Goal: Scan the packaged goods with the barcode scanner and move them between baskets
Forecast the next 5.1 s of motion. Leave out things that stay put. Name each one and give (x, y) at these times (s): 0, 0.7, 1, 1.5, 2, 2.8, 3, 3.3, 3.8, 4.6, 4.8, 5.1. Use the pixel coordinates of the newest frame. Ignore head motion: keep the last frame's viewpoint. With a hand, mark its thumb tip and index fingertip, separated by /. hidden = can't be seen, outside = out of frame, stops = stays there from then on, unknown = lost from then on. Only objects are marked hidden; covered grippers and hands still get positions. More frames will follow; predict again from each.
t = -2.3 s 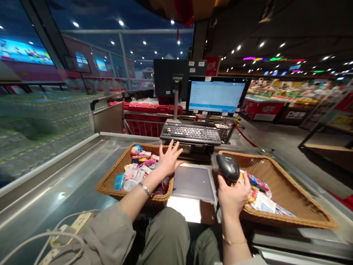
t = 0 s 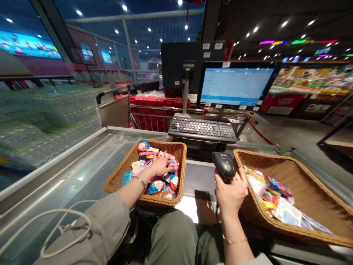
black handheld barcode scanner: (224, 165) (227, 166) (227, 166) (227, 166) (227, 166) (220, 165) (218, 165) (215, 167) (211, 168) (209, 170) stops
pink and white candy egg: (174, 166) (174, 166) (174, 166) (174, 166) (175, 170) (175, 151) (180, 149) (186, 148) (190, 150) stops
left hand: (174, 168)/(172, 167) (172, 163)/(170, 168) (172, 168)/(173, 159) (172, 173)/(179, 164) (173, 172)/(176, 167) (173, 155)/(175, 146) (177, 153)/(179, 144) (184, 153)/(186, 143) (188, 155)/(190, 145) stops
right hand: (217, 171)/(223, 171) (220, 172)/(226, 171) (220, 173)/(226, 171) (220, 172)/(227, 171) (220, 173)/(226, 172) (215, 173)/(220, 168) (214, 174)/(218, 168) (213, 176)/(216, 170) (211, 179)/(212, 175) (211, 181)/(210, 174) stops

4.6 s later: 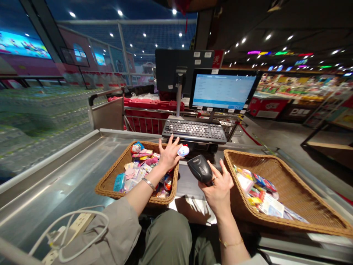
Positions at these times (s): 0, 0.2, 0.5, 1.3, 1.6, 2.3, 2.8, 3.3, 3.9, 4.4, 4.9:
black handheld barcode scanner: (200, 169) (200, 169) (199, 170) (247, 169) (285, 175) (258, 148) (197, 145) (183, 147) (185, 149) stops
pink and white candy egg: (183, 151) (183, 151) (183, 151) (208, 155) (234, 165) (246, 180) (256, 192) stops
left hand: (181, 156)/(183, 146) (182, 156)/(183, 146) (181, 155)/(183, 146) (207, 161)/(210, 150) (232, 169)/(238, 159) (218, 158)/(219, 147) (171, 152)/(172, 144) (155, 158)/(155, 154) (154, 162)/(155, 159) (161, 156)/(161, 153) (153, 156)/(155, 153)
right hand: (202, 179)/(202, 172) (202, 180)/(201, 172) (202, 180)/(200, 173) (240, 175)/(245, 174) (272, 180)/(278, 183) (250, 157)/(252, 161) (195, 151)/(197, 151) (182, 154)/(184, 154) (184, 157)/(186, 157) stops

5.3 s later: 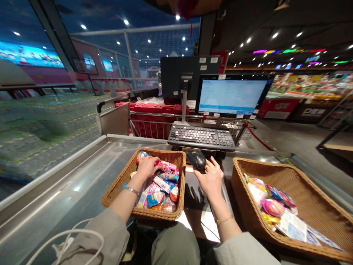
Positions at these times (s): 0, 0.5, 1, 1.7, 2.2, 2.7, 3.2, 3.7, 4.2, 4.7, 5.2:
black handheld barcode scanner: (196, 160) (196, 159) (198, 160) (204, 161) (206, 161) (206, 161) (206, 162) (205, 163) (205, 165) stops
pink candy tube: (168, 166) (168, 166) (168, 166) (171, 163) (178, 156) (190, 153) (197, 153) stops
left hand: (160, 164)/(160, 163) (159, 166)/(161, 163) (157, 169)/(156, 165) (162, 162)/(162, 160) (168, 157)/(168, 153) (181, 154)/(180, 150) (188, 154)/(188, 150) (189, 156)/(189, 152) stops
right hand: (195, 169)/(196, 166) (196, 168)/(198, 166) (196, 168)/(198, 167) (203, 169)/(205, 168) (205, 169)/(206, 167) (206, 171)/(207, 170) (207, 173)/(208, 172) (207, 174)/(207, 172) (207, 175)/(207, 174) (208, 177)/(207, 173) (210, 178)/(208, 174)

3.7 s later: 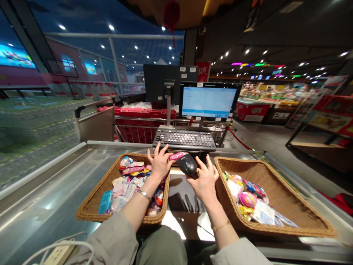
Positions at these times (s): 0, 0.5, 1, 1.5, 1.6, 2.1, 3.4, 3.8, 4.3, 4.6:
black handheld barcode scanner: (187, 164) (187, 166) (187, 167) (188, 167) (188, 167) (202, 164) (273, 169) (249, 165) (204, 163) (192, 163)
pink candy tube: (177, 156) (178, 156) (178, 156) (178, 157) (178, 157) (182, 157) (225, 170) stops
left hand: (173, 159)/(173, 155) (174, 159)/(174, 155) (172, 159)/(174, 156) (173, 159)/(174, 156) (174, 159)/(175, 156) (179, 160)/(180, 156) (223, 165)/(226, 156) (201, 164)/(202, 155) (167, 163)/(168, 157) (156, 165)/(158, 160)
right hand: (189, 174)/(189, 173) (189, 176)/(189, 174) (189, 177)/(188, 174) (191, 177)/(189, 174) (191, 177)/(190, 174) (204, 175)/(204, 172) (264, 176)/(266, 178) (242, 172)/(244, 175) (202, 170)/(205, 167) (189, 171)/(192, 168)

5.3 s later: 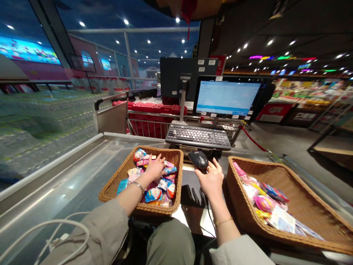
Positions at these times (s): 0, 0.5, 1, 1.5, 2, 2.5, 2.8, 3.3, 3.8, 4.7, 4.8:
black handheld barcode scanner: (199, 160) (200, 161) (202, 161) (203, 161) (204, 161) (204, 161) (205, 161) (205, 161) (201, 162) (187, 166) (187, 166)
blue candy tube: (169, 171) (169, 171) (169, 171) (169, 171) (169, 171) (170, 172) (171, 173) (171, 174) (171, 161) stops
left hand: (166, 171)/(165, 170) (168, 177)/(167, 173) (166, 173)/(163, 171) (165, 176)/(165, 171) (166, 174)/(164, 172) (167, 175)/(166, 171) (167, 177)/(165, 170) (169, 178)/(167, 172) (167, 163)/(165, 160) (168, 162)/(168, 157) (168, 161)/(168, 157)
right hand: (197, 167)/(198, 166) (199, 168)/(201, 165) (200, 168)/(202, 166) (201, 168)/(203, 166) (202, 169)/(204, 166) (202, 169)/(204, 167) (203, 169)/(205, 166) (203, 169)/(205, 167) (200, 171)/(201, 169) (188, 174)/(190, 173) (188, 175)/(189, 172)

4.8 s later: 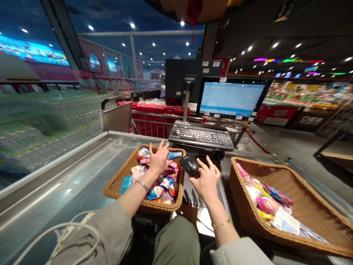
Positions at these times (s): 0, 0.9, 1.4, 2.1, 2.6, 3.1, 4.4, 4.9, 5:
black handheld barcode scanner: (190, 165) (189, 165) (191, 166) (198, 163) (224, 162) (268, 169) (317, 186) (263, 168) (250, 165)
blue candy tube: (174, 155) (176, 155) (176, 154) (178, 154) (201, 153) (233, 158) (284, 181) hidden hidden
left hand: (171, 159)/(171, 155) (172, 159)/(172, 156) (173, 158)/(172, 155) (174, 157)/(174, 154) (195, 156)/(195, 152) (224, 161)/(225, 155) (253, 172)/(261, 165) (225, 168)/(230, 160) (217, 167)/(221, 159)
right hand: (191, 173)/(192, 170) (192, 174)/(192, 170) (194, 174)/(192, 170) (200, 173)/(200, 169) (223, 171)/(225, 169) (262, 175)/(263, 179) (305, 191)/(308, 194) (256, 174)/(259, 176) (246, 174)/(248, 174)

